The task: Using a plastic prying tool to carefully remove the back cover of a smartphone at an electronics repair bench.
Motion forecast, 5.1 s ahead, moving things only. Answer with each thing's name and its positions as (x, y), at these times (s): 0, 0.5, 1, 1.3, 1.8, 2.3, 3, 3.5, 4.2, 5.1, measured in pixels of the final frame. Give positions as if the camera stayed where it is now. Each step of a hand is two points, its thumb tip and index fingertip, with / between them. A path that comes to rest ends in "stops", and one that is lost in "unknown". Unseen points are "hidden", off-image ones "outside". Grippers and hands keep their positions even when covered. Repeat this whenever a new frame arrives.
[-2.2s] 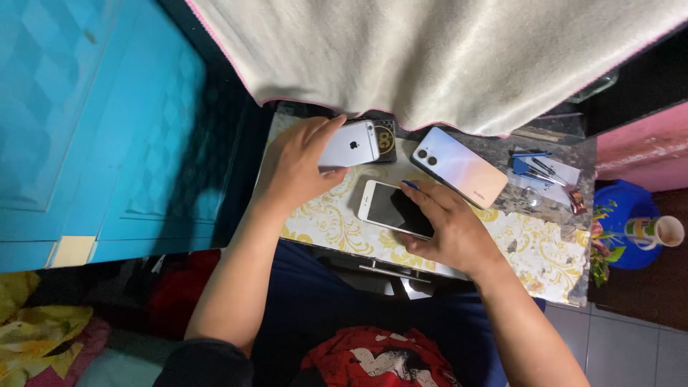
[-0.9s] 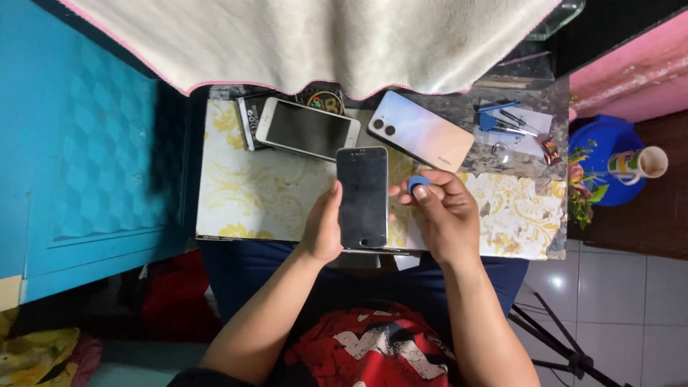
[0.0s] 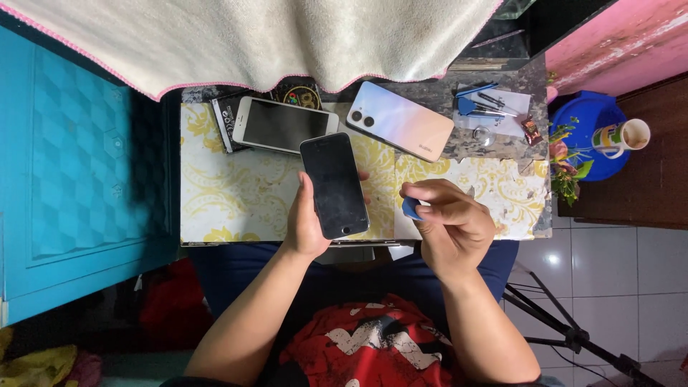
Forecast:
silver iPhone with black front: (334, 186) (334, 170) (346, 166) (363, 175) (375, 193) (352, 185) (341, 195) (346, 209) (344, 198) (351, 210)
blue plastic pry pick: (411, 207) (394, 190) (400, 176) (422, 172) (410, 164) (393, 177) (379, 214) (380, 220) (381, 208) (399, 212)
left hand: (300, 174)/(348, 162) (307, 168)/(332, 157) (321, 175)/(336, 162) (333, 182)/(341, 176) (378, 202)/(378, 170) (378, 187)/(363, 165) (364, 206)/(348, 192) (365, 218)/(345, 206) (368, 205)/(348, 199) (368, 212)/(374, 187)
right hand: (408, 213)/(421, 217) (395, 188)/(391, 192) (405, 177)/(402, 183) (423, 173)/(419, 177) (414, 162)/(410, 165) (394, 178)/(395, 179) (383, 200)/(382, 216) (382, 213)/(381, 221) (379, 200)/(380, 205) (396, 213)/(398, 213)

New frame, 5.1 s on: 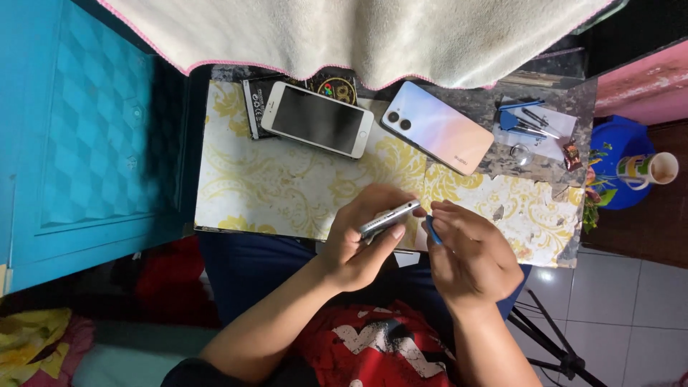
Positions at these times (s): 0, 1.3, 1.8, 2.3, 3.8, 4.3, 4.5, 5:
silver iPhone with black front: (385, 221) (407, 249) (403, 240) (402, 239) (388, 247) stops
blue plastic pry pick: (432, 229) (438, 255) (434, 241) (437, 239) (420, 256) (428, 247) (424, 246) (429, 249)
left hand: (403, 226)/(412, 200) (396, 276)/(431, 223) (400, 257)/(424, 214) (400, 254)/(424, 220) (387, 262)/(415, 229) (378, 264)/(413, 233) (374, 263)/(408, 229) (352, 260)/(415, 232)
right hand: (430, 230)/(431, 230) (443, 253)/(445, 245) (442, 237)/(436, 230) (450, 239)/(433, 231) (428, 258)/(421, 248) (441, 251)/(424, 241) (441, 249)/(424, 239) (416, 251)/(422, 245)

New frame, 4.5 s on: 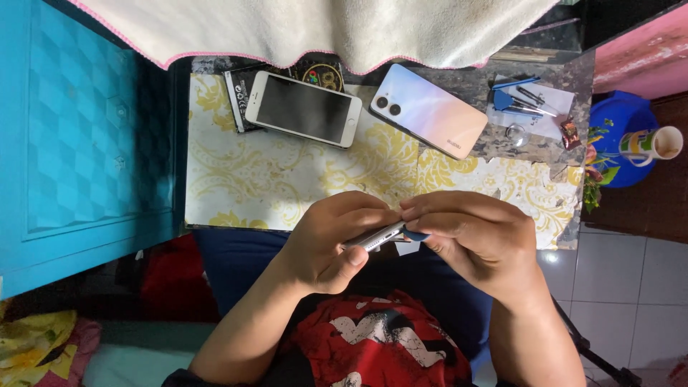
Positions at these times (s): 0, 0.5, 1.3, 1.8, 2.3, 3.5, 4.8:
silver iPhone with black front: (375, 236) (374, 236) (322, 225) (316, 213) (319, 210) (340, 211) (345, 184)
blue plastic pry pick: (414, 234) (421, 237) (353, 247) (342, 232) (346, 227) (382, 232) hidden
left hand: (360, 256)/(398, 218) (336, 253)/(405, 221) (341, 255)/(333, 240) (331, 244)/(339, 221) (333, 233)/(331, 216) (344, 200)/(330, 202) (373, 167)/(321, 150)
right hand: (430, 237)/(414, 227) (407, 240)/(413, 233) (348, 248)/(357, 242) (345, 232)/(346, 226) (346, 230)/(352, 225) (389, 235)/(383, 232) (386, 212)/(393, 217)

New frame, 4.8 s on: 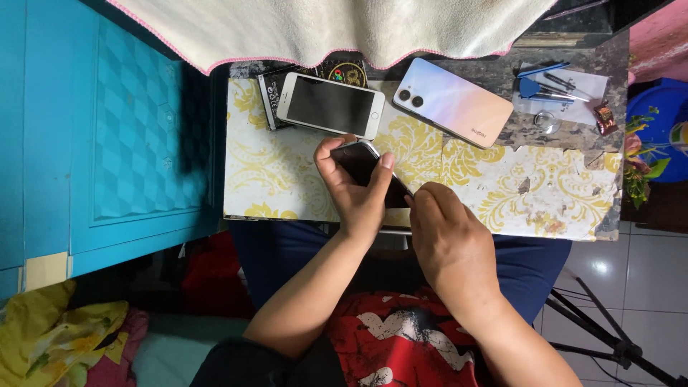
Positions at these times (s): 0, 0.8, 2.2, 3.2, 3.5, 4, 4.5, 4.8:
silver iPhone with black front: (370, 174) (375, 171) (391, 174) (394, 165) (394, 166) (393, 168) (389, 170) (385, 168)
blue plastic pry pick: hidden (423, 202) (444, 162) (433, 171) (432, 176) (431, 175) (429, 180) (421, 178)
left hand: (396, 157)/(347, 143) (403, 154)/(353, 135) (399, 165)/(366, 134) (413, 168)/(385, 159) (408, 167)/(384, 161) (409, 169)/(387, 163) (409, 173)/(385, 163) (408, 173)/(382, 165)
right hand: (410, 200)/(417, 205) (416, 198)/(422, 200) (455, 157)/(446, 177) (436, 173)/(434, 167) (435, 180)/(431, 170) (434, 176)/(432, 170) (431, 182)/(428, 173) (414, 174)/(419, 171)

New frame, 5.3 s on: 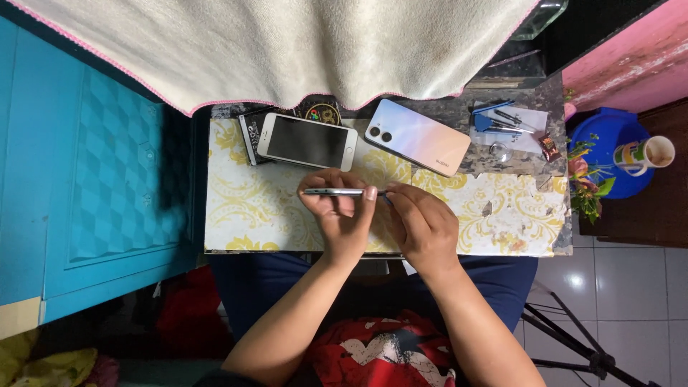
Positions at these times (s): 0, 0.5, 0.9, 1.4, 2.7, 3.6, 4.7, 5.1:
silver iPhone with black front: (342, 192) (341, 192) (343, 190) (367, 201) (396, 231) (362, 209) (371, 195) (367, 198)
blue plastic pry pick: (384, 193) (385, 193) (391, 196) (424, 200) (422, 232) (425, 188) (426, 182) (426, 182)
blue plastic pry pick: (482, 123) (482, 123) (482, 123) (482, 123) (482, 123) (482, 123) (513, 142) (496, 186)
left hand: (378, 189)/(331, 183) (361, 186)/(295, 173) (347, 185)/(303, 179) (383, 200)/(321, 171) (387, 241)/(419, 210) (336, 182)/(352, 151) (335, 177)/(333, 152) (329, 176)/(332, 157)
right hand: (389, 195)/(386, 194) (392, 195)/(389, 192) (393, 195)/(391, 192) (429, 200)/(414, 199) (427, 215)/(412, 220) (426, 193)/(432, 183) (519, 141)/(507, 153) (502, 193)/(492, 176)

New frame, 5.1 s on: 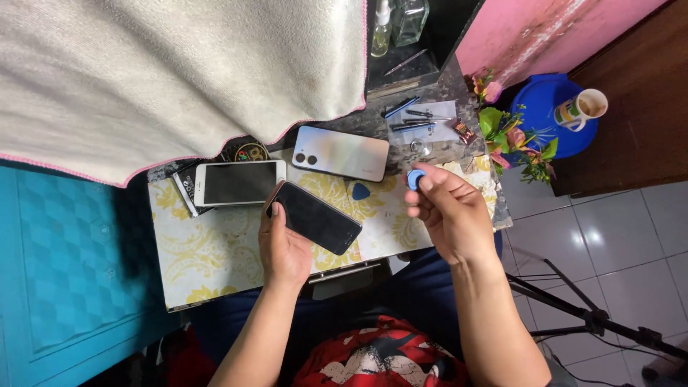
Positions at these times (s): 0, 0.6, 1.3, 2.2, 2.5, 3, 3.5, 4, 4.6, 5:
silver iPhone with black front: (314, 217) (306, 248) (302, 268) (301, 255) (311, 264) (314, 265) (304, 271) (305, 262) (310, 259) (310, 255)
blue plastic pry pick: (415, 178) (349, 224) (309, 268) (315, 242) (329, 223) (322, 220) (313, 230) (316, 225) stops
left hand: (271, 206)/(272, 188) (295, 243)/(301, 235) (303, 274)/(299, 257) (306, 253)/(307, 239) (321, 243)/(312, 241) (317, 231)/(304, 243) (307, 234)/(293, 245) (306, 227)/(293, 237) (311, 227)/(299, 234) (309, 222)/(297, 232)
right hand: (425, 183)/(416, 169) (363, 227)/(354, 208) (345, 269)/(349, 268) (337, 238)/(335, 235) (346, 224)/(348, 220) (338, 218)/(338, 227) (327, 228)/(330, 241) stops

